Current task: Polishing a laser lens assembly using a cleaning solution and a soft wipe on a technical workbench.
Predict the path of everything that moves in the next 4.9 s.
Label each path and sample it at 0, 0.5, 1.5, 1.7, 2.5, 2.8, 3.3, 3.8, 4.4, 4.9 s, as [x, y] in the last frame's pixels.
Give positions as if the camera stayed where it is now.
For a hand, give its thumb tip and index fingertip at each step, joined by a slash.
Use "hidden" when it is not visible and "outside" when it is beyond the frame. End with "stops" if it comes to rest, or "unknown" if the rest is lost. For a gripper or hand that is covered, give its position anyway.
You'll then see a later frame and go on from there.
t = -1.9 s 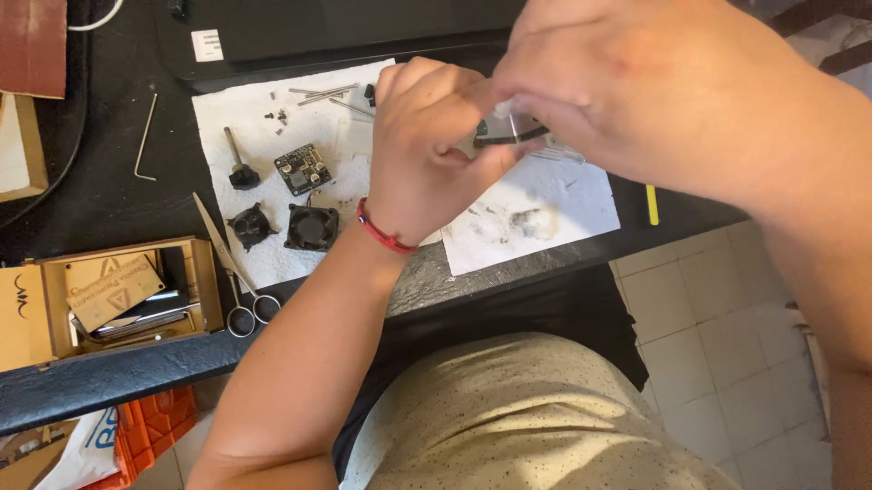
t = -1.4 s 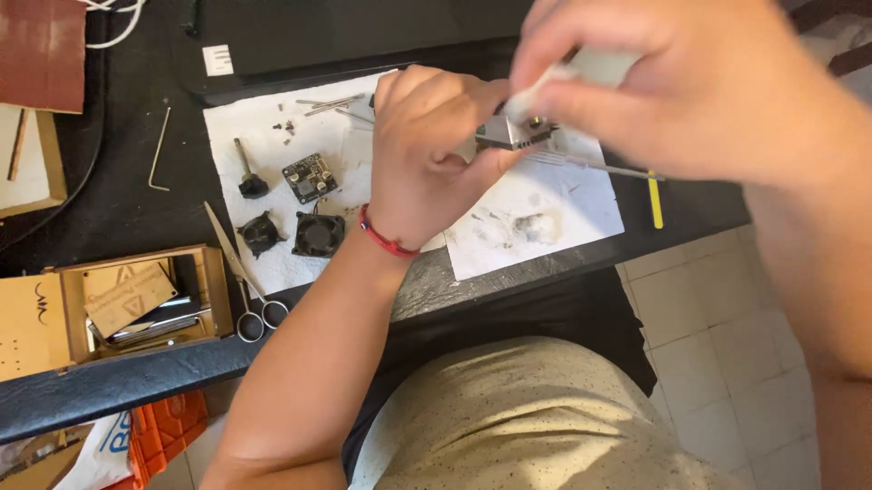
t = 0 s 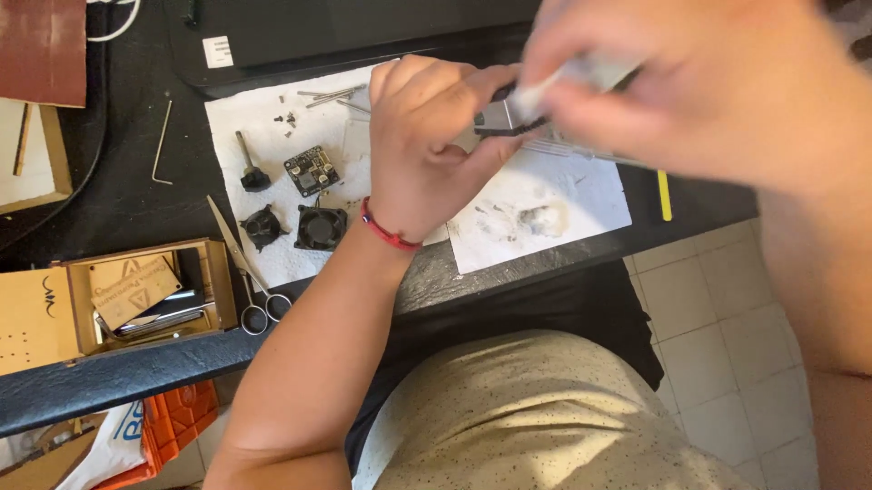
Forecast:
finned metal laser module: [504, 114] [514, 105] [513, 104] [514, 106] [514, 109] [515, 107] [517, 109] [513, 97] [505, 110] [501, 97]
white cotton wad: [542, 93] [568, 55] [524, 134] [493, 191] [673, 200] [657, 192] [633, 179] [634, 151] [526, 103] [534, 79]
left hand: [537, 127]/[520, 82] [513, 123]/[518, 78] [510, 122]/[513, 73] [513, 122]/[513, 71] [535, 128]/[520, 71] [540, 128]/[522, 73] [542, 129]/[524, 76] [540, 120]/[515, 70] [540, 126]/[518, 77] [532, 116]/[505, 64]
right hand: [558, 84]/[551, 84] [583, 39]/[574, 39] [532, 109]/[518, 127] [498, 171]/[485, 194] [677, 184]/[684, 200] [662, 198]/[647, 217] [634, 175]/[614, 172] [633, 172]/[617, 132] [536, 74]/[528, 85] [556, 63]/[551, 73]

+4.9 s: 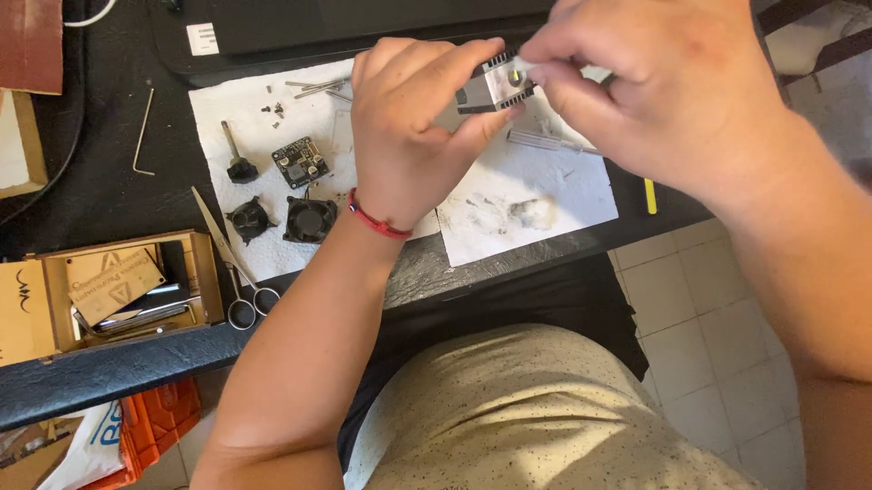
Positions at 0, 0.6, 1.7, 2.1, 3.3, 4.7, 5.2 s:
finned metal laser module: [493, 84] [508, 88] [503, 92] [509, 98] [436, 71] [497, 93] [513, 88]
white cotton wad: [526, 67] [548, 119] [666, 146] [585, 133] hidden [651, 235] [634, 210]
left hand: [524, 104]/[498, 51] [495, 105]/[503, 54] [494, 92]/[505, 48] [476, 95]/[508, 60] [486, 59]/[461, 65] [472, 111]/[488, 79] [501, 136]/[515, 123]
right hand: [548, 51]/[543, 60] [550, 114]/[552, 124] [680, 132]/[647, 129] [529, 118]/[545, 128] [548, 125]/[527, 127] [677, 220]/[653, 230] [652, 227]/[652, 200]

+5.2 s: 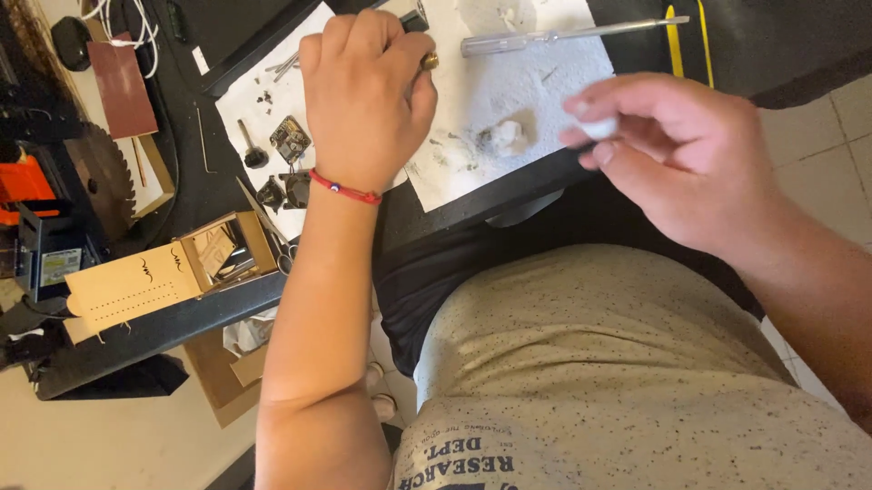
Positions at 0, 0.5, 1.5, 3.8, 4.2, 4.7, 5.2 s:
small brass lens barrel: [429, 61] [377, 11] [361, 43] [387, 44] [404, 54] [425, 81] [417, 64]
white cotton wad: [597, 125] outside outside [445, 18] stops
stained cotton wad: [503, 136] [503, 136] [503, 136] [503, 136] [490, 119] [453, 49] [452, 38]
left hand: [412, 78]/[421, 58] [378, 15]/[363, 9] [358, 38]/[337, 13] [376, 53]/[371, 52] [386, 62]/[376, 58] [444, 83]/[423, 75] [423, 63]/[424, 67]
right hand: [596, 152]/[582, 119] outside outside unknown

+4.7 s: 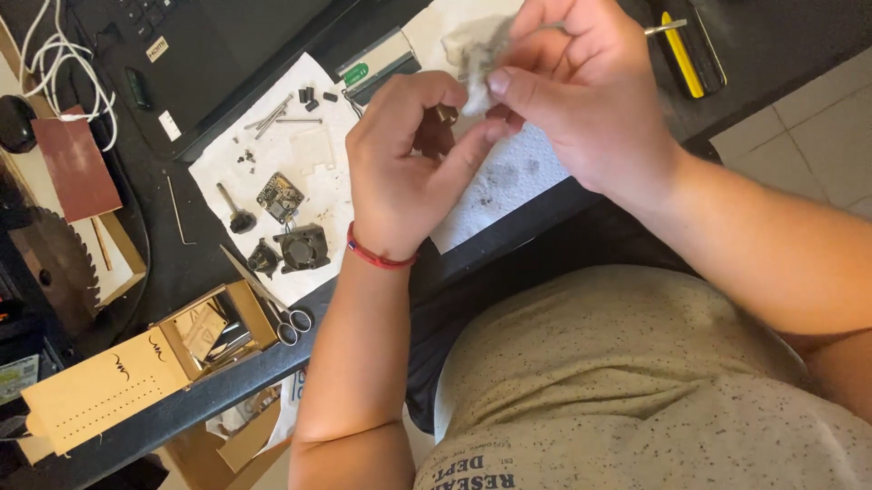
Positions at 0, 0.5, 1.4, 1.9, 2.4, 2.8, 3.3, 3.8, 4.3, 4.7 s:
small brass lens barrel: [447, 114] [436, 99] [433, 98] [435, 100] [451, 81] [468, 89] [478, 95] [496, 78] [494, 85] [493, 85]
stained cotton wad: [478, 79] [478, 68] [481, 70] [482, 99] [519, 67] [528, 65] [497, 74] [506, 51] [497, 59] [518, 63]
left hand: [486, 113]/[461, 107] [461, 95]/[460, 99] [460, 93]/[461, 100] [461, 93]/[457, 104] [453, 103]/[470, 57] [473, 112]/[455, 61] [476, 112]/[470, 87] [458, 103]/[478, 74] [480, 98]/[485, 80] [486, 105]/[482, 81]
right hand: [490, 77]/[506, 43] [499, 64]/[496, 55] [493, 74]/[508, 62] [505, 103]/[492, 92] [519, 70]/[516, 57] [526, 74]/[534, 35] [499, 87]/[494, 68] [508, 79]/[505, 53] [505, 81]/[506, 56] [501, 90]/[525, 63]

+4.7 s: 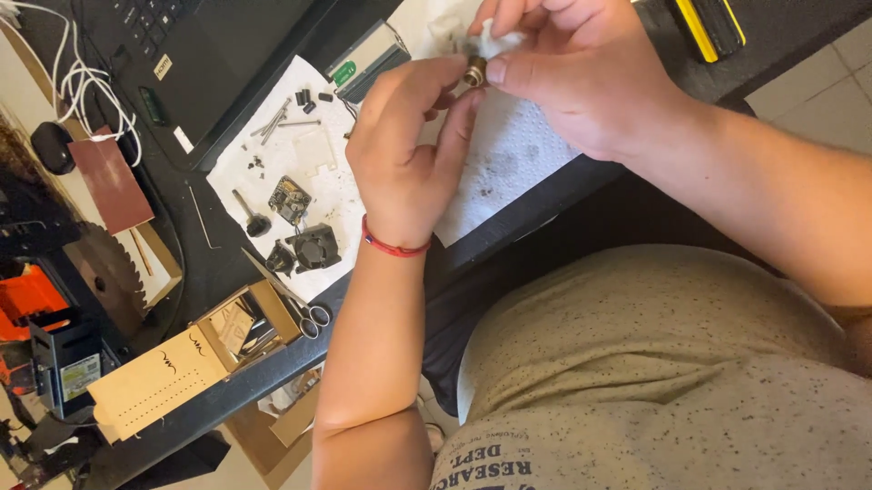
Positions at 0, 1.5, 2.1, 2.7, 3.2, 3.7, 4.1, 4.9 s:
small brass lens barrel: [474, 71] [450, 87] [454, 89] [456, 96] [454, 103] [465, 83] [453, 89] [448, 88]
stained cotton wad: [499, 45] [473, 91] [470, 79] [465, 71] [487, 89] [503, 55] [498, 76] [487, 72]
left hand: [469, 93]/[460, 69] [455, 107]/[438, 91] [457, 109]/[441, 91] [469, 112]/[429, 59] [459, 113]/[443, 77] [465, 112]/[456, 80] [458, 106]/[442, 68] [456, 98]/[435, 99]
right hand: [486, 75]/[505, 44] [469, 87]/[465, 70] [473, 84]/[477, 75] [474, 90]/[469, 80] [481, 88]/[473, 84] [487, 72]/[480, 59] [474, 76]/[476, 71] [475, 88]/[477, 64]

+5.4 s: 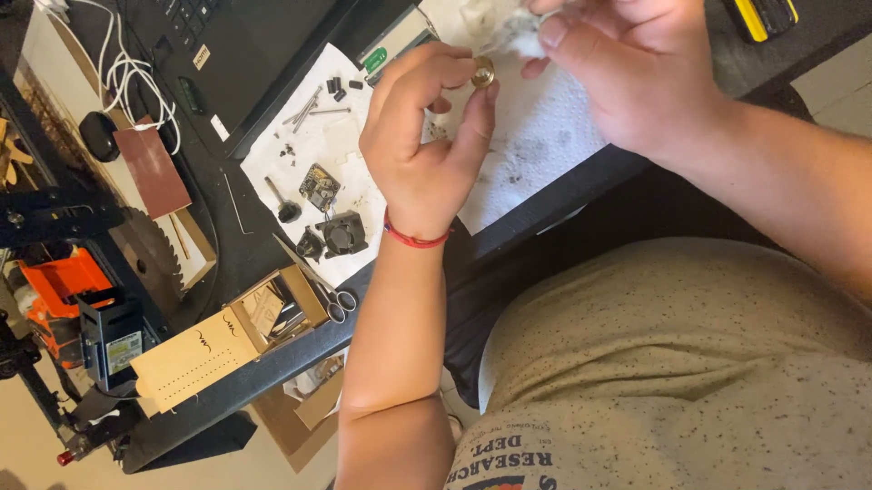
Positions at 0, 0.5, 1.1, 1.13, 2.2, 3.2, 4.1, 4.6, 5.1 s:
small brass lens barrel: [482, 73] [494, 68] [509, 75] [509, 74] [493, 78] [447, 111] hidden hidden [436, 160]
white cotton wad: [476, 15] [476, 15] [476, 15] [476, 15] [476, 15] [465, 30] [449, 81] [495, 134] [534, 194]
stained cotton wad: [525, 30] [518, 27] [545, 13] [547, 11] [574, 59] [478, 163] [478, 163] [478, 163] hidden
left hand: [484, 85]/[473, 75] [488, 80]/[490, 57] [508, 91]/[501, 59] [507, 91]/[500, 58] [491, 98]/[480, 86] [445, 128]/[459, 100] [424, 108]/[443, 103] [469, 156]/[483, 144] [516, 219]/[515, 181]
right hand: [545, 34]/[538, 4] [538, 35]/[540, 29] [542, 29]/[536, 26] [543, 26]/[538, 28] outside/[561, 63] [487, 32]/[486, 20] [473, 59]/[484, 52] [523, 118]/[537, 106] [555, 163]/[541, 146]

